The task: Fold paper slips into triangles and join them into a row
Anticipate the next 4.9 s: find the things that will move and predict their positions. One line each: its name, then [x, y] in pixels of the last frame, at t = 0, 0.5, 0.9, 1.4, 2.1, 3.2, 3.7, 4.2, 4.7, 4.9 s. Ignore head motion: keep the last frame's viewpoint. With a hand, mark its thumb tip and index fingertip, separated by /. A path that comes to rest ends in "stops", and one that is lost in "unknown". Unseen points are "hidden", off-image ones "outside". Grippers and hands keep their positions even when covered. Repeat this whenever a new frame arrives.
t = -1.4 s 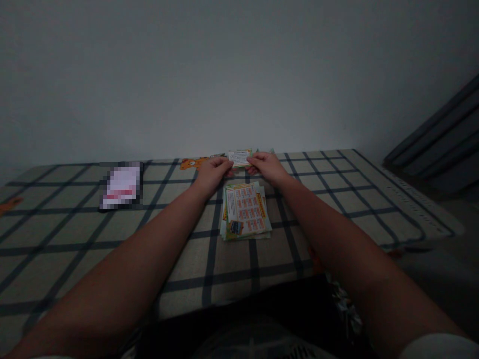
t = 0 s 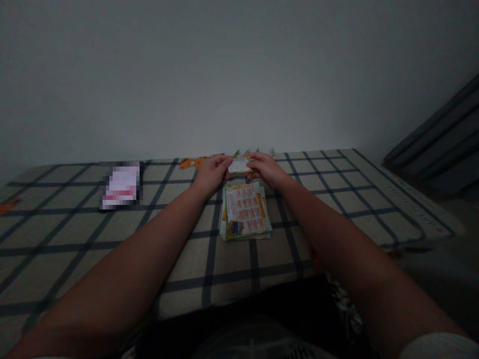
right hand: [245, 165]/[243, 161] [244, 159]/[246, 165] [245, 157]/[244, 161] [245, 159]/[245, 160] [237, 176]/[241, 166] [243, 159]/[245, 164] stops

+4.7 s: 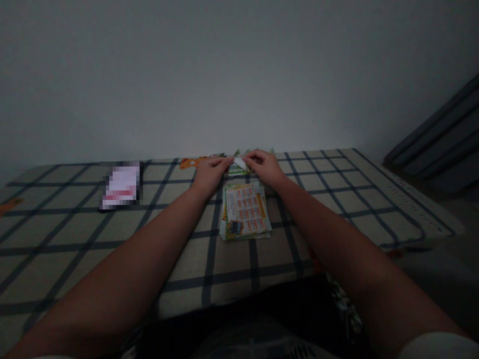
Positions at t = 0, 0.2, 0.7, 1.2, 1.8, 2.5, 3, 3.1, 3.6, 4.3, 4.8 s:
left hand: [234, 159]/[233, 168] [236, 161]/[236, 158] [237, 162]/[236, 159] [236, 163]/[235, 163] [239, 164]/[237, 166] [238, 168]/[239, 171] [235, 163]/[235, 166] [235, 162]/[236, 166] [238, 167]/[237, 170] [236, 163]/[236, 168] [237, 162]/[237, 163]
right hand: [242, 159]/[244, 162] [243, 158]/[244, 161] [244, 158]/[245, 160] [243, 159]/[244, 160] [242, 160]/[242, 157] [242, 160]/[241, 157] [242, 157]/[244, 145] [242, 160]/[244, 143] [242, 164]/[242, 147] [240, 162]/[242, 165] [240, 162]/[243, 166]

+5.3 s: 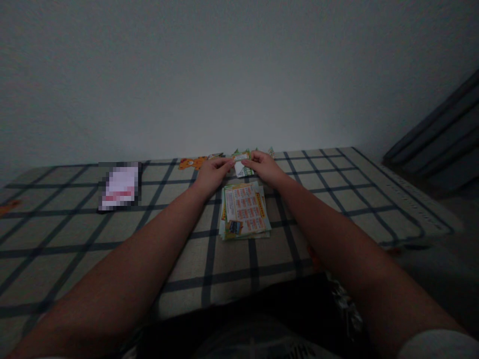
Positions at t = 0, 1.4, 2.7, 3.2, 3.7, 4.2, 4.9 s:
right hand: [240, 162]/[251, 165] [243, 153]/[246, 164] [239, 163]/[240, 164] stops

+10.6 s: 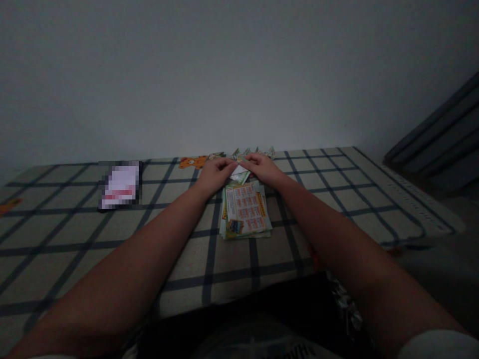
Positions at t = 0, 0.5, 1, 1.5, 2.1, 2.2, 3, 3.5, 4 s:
white and green printed paper slip: [240, 173] [242, 172] [241, 172] [240, 168] [242, 165] [242, 165] [240, 163] stops

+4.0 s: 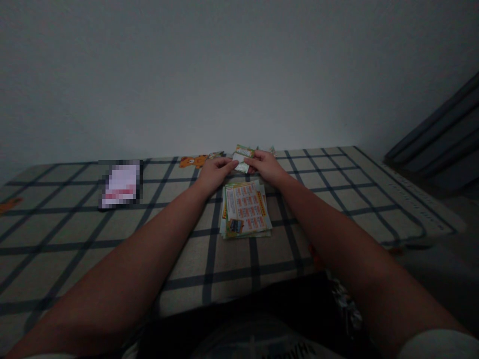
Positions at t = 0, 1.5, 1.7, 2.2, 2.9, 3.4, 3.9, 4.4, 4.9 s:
left hand: [239, 163]/[237, 168] [234, 166]/[237, 153] [234, 160]/[236, 159] [237, 159]/[236, 166] [235, 159]/[237, 156] [235, 159]/[233, 149] [236, 163]/[233, 149] [236, 159]/[235, 161] [236, 160]/[236, 161]
right hand: [243, 161]/[246, 164] [246, 152]/[245, 162] [247, 147]/[246, 161] [242, 155]/[243, 157] [243, 160]/[239, 156] [246, 164]/[237, 162] [242, 161]/[240, 159] [241, 164]/[240, 162] [240, 165]/[242, 166]

